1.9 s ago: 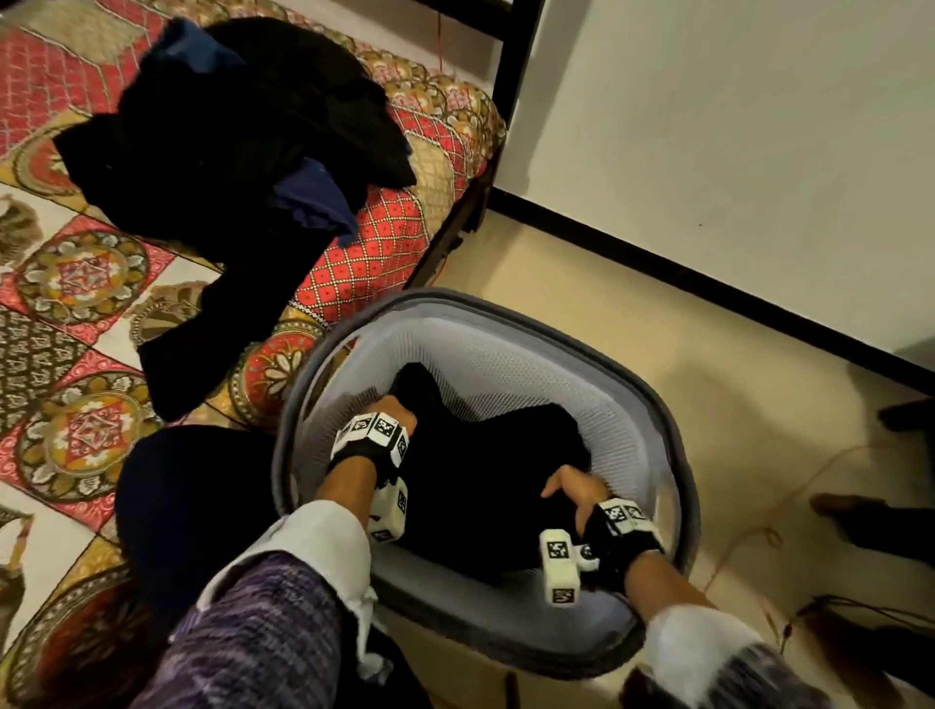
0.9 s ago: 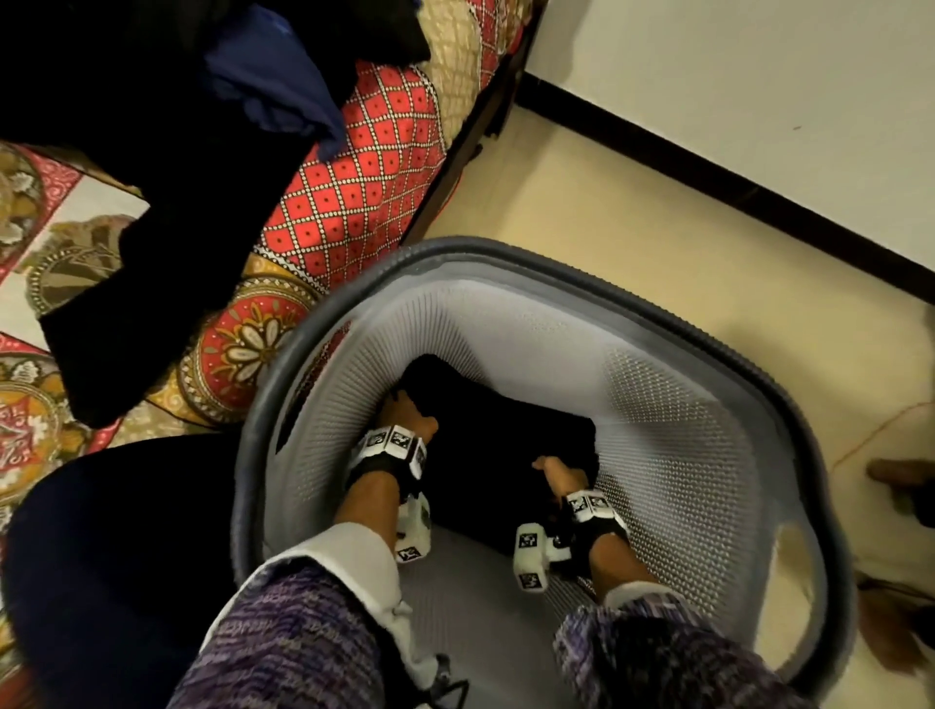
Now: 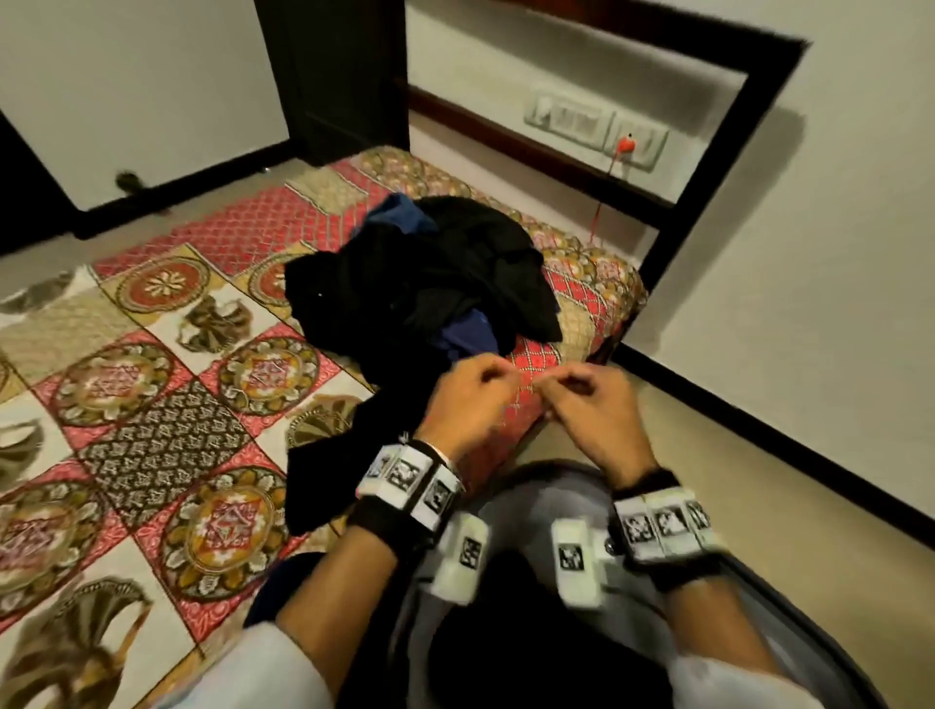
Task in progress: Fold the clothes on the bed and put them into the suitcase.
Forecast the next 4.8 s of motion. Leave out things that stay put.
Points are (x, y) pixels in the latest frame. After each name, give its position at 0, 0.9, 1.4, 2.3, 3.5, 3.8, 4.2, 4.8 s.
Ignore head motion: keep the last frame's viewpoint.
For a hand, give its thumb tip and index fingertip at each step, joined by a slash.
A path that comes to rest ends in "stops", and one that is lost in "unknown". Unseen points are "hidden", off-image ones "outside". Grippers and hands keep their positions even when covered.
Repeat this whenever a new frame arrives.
black jeans: (380, 373) (370, 321) (1, 76) hidden outside outside outside hidden
left hand: (518, 380)/(523, 380) (300, 172)/(311, 183) unknown
right hand: (538, 384)/(529, 388) (371, 300)/(406, 283) outside unknown

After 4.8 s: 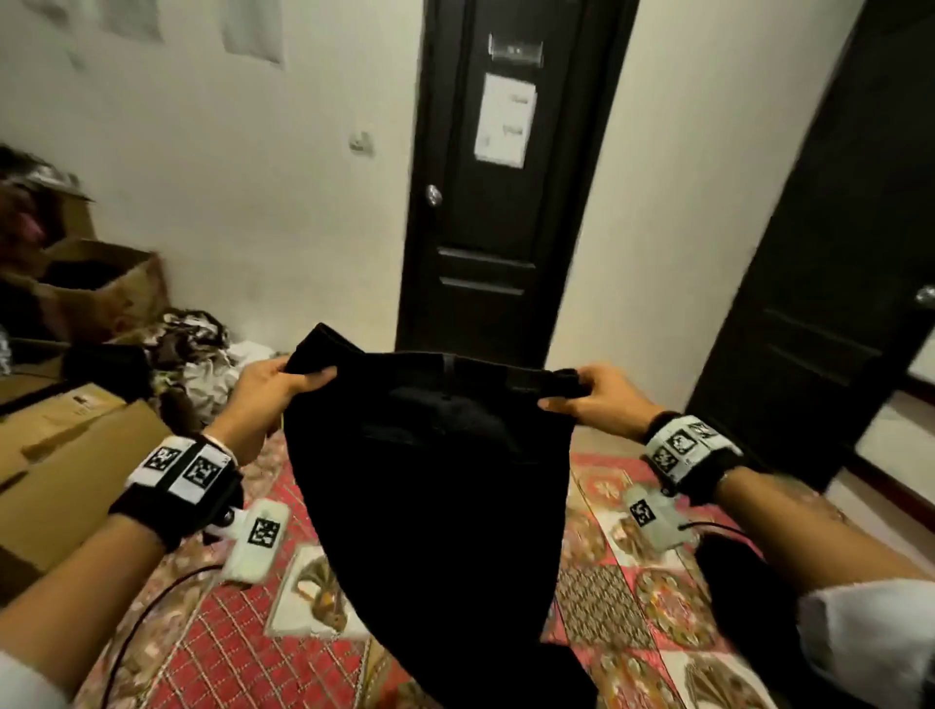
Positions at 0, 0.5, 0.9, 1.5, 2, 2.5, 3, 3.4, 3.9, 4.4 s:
black jeans: (438, 526) (212, 204) (287, 449) (481, 577) (502, 587) (494, 590) (488, 593) (492, 594) (476, 589) (462, 586)
left hand: (339, 379)/(338, 373) outside (432, 399)/(416, 390) (621, 629)/(606, 616) outside/(651, 680) (556, 704)/(555, 666) (424, 682)/(428, 655) (341, 646)/(346, 636) (238, 571)/(204, 564) (218, 557)/(207, 568)
right hand: (544, 409)/(545, 404) (401, 97)/(392, 78) (513, 343)/(500, 335) (636, 523)/(608, 514) (659, 616)/(680, 643) (651, 652)/(667, 661) (676, 662)/(701, 649) (548, 674)/(540, 650) (490, 691)/(491, 674) (476, 681)/(477, 667)

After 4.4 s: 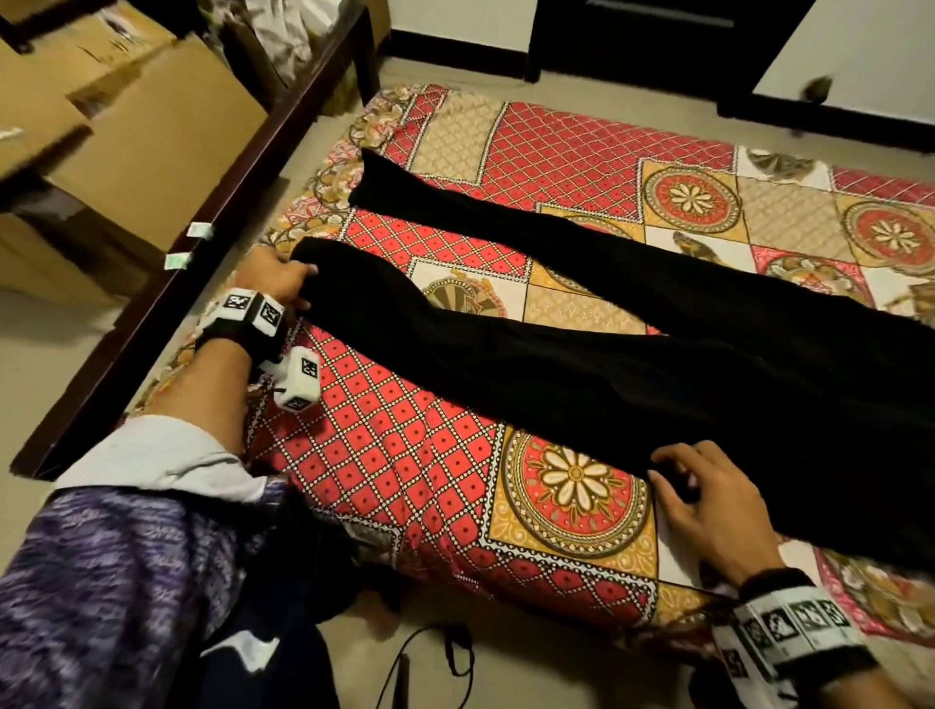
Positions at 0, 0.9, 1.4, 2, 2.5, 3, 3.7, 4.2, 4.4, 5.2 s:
black jeans: (657, 365) (648, 361) (664, 354) (679, 385) (664, 384) (666, 381) (665, 379) (645, 379) stops
left hand: (316, 267)/(305, 280) (275, 315)/(253, 317) (250, 295)/(239, 298) (244, 341)/(249, 353) (277, 316)/(269, 327) (283, 288)/(271, 278) (283, 308)/(284, 310) (277, 306)/(266, 307) (282, 299)/(285, 289) (279, 316)/(295, 299)
right hand: (654, 480)/(658, 465) (643, 475)/(647, 453) (692, 441)/(691, 437) (643, 522)/(643, 500) (579, 495)/(579, 471) (578, 490)/(574, 478) (549, 474)/(559, 483) (442, 413)/(444, 403) (407, 422)/(414, 403) (478, 354)/(477, 348)

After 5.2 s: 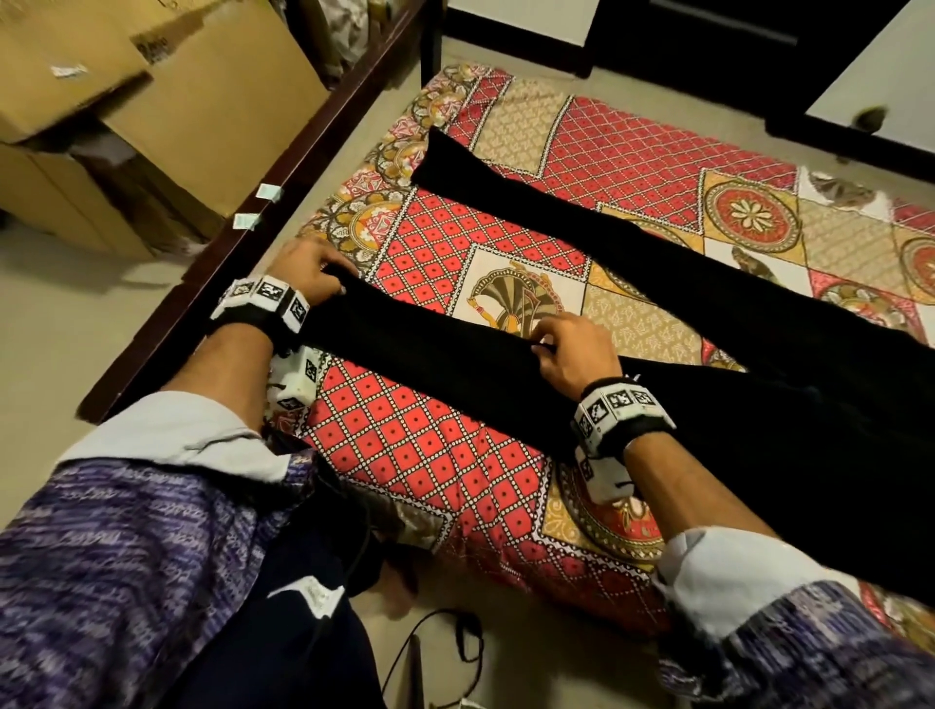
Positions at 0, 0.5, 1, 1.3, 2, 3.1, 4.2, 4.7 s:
black jeans: (701, 392) (702, 391) (714, 397) (716, 393) (695, 394) (695, 394) (703, 404) (748, 445)
left hand: (339, 289)/(356, 273) (334, 268)/(337, 265) (326, 257)/(325, 260) (322, 267)/(322, 255) (583, 388)/(574, 353) (565, 409)/(559, 355) (751, 301)/(745, 272) (886, 410)/(898, 414)
right hand: (537, 349)/(536, 343) (548, 349)/(546, 331) (513, 484)/(518, 414) (531, 467)/(520, 427) (891, 512)/(919, 502) (853, 501)/(886, 478) (891, 454)/(879, 427) outside

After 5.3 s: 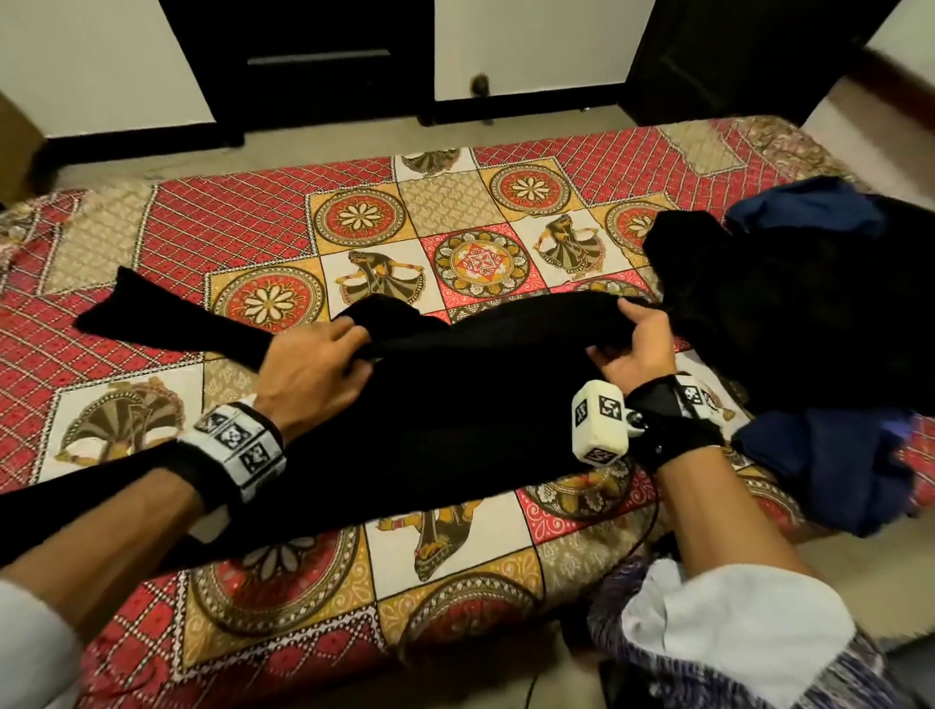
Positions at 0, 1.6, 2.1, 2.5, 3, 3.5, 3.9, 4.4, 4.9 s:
black jeans: (402, 417) (382, 430) (373, 435) (363, 435) (360, 438) (322, 454) (338, 457) (319, 443) (356, 437)
left hand: (367, 359)/(362, 345) (172, 376)/(161, 384) outside outside outside outside outside outside outside
right hand: (610, 304)/(603, 303) (358, 520)/(342, 514) (350, 531)/(353, 517) (328, 515)/(343, 505) (232, 520)/(238, 498) (201, 598)/(204, 586) (188, 479)/(188, 447) (159, 429)/(166, 426) (161, 556)/(180, 494)

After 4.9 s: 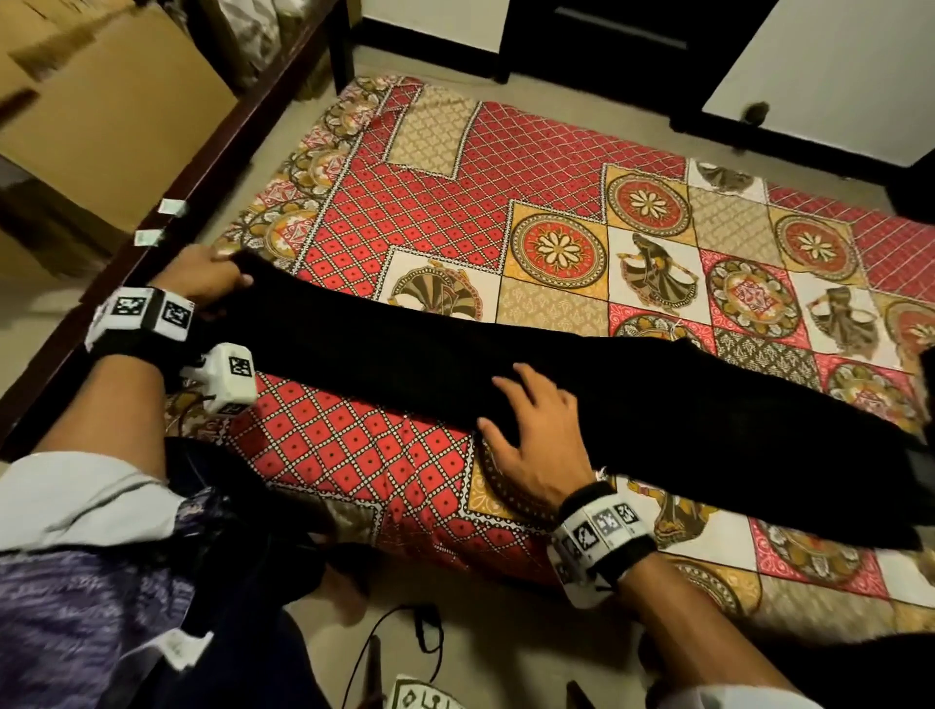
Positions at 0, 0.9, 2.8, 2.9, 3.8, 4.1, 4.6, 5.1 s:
black jeans: (570, 395) (566, 397) hidden (568, 393) (740, 430) (745, 439) (739, 436) (717, 430)
left hand: (251, 285)/(234, 289) (221, 307)/(206, 311) unknown
right hand: (486, 419)/(498, 378) (477, 468)/(492, 412) (734, 424)/(768, 400) (724, 429)/(754, 407) (925, 373)/(858, 373) (839, 445)/(827, 436) (886, 466)/(895, 470) (934, 470)/outside

